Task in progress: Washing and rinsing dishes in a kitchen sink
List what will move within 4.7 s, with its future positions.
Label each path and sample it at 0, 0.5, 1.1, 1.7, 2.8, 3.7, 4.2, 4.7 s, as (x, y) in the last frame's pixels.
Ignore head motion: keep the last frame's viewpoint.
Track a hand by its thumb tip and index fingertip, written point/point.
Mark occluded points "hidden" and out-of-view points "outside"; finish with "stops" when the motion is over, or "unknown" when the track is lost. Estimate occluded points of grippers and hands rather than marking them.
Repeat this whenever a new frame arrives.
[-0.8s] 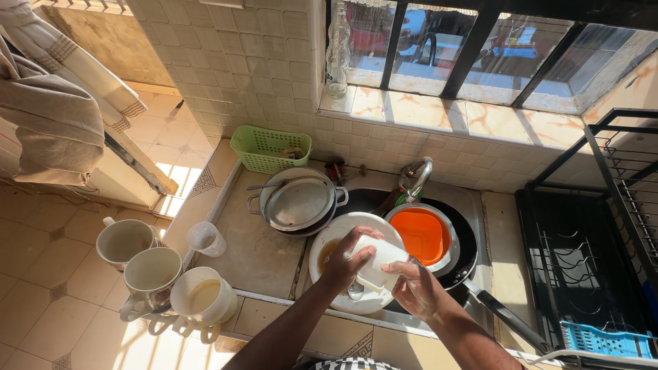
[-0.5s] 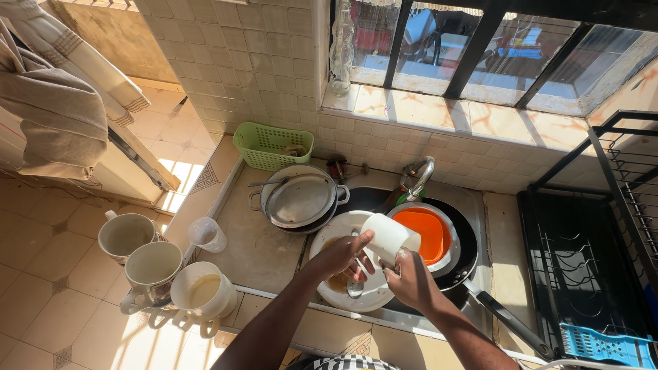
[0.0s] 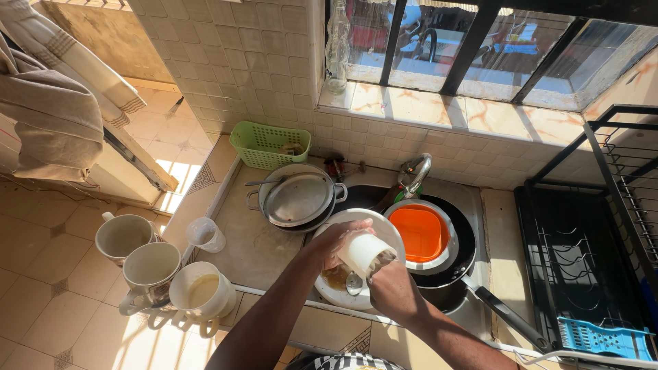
white mug: (365, 255) (365, 245) (379, 256) (372, 252) (374, 248) (354, 241) (345, 242) (339, 249)
left hand: (368, 221)/(371, 232) (350, 215)/(366, 219) (384, 245)/(380, 225) (372, 220)/(374, 242) (366, 249)/(366, 231) (343, 219)/(339, 210) (341, 226)/(338, 221) (340, 237)/(335, 233)
right hand: (375, 279)/(371, 276) (367, 273)/(359, 250) (378, 289)/(365, 269) (376, 281)/(373, 274) (370, 260)/(372, 248) (356, 248)/(361, 248) (347, 258)/(347, 230) (354, 235)/(353, 214)

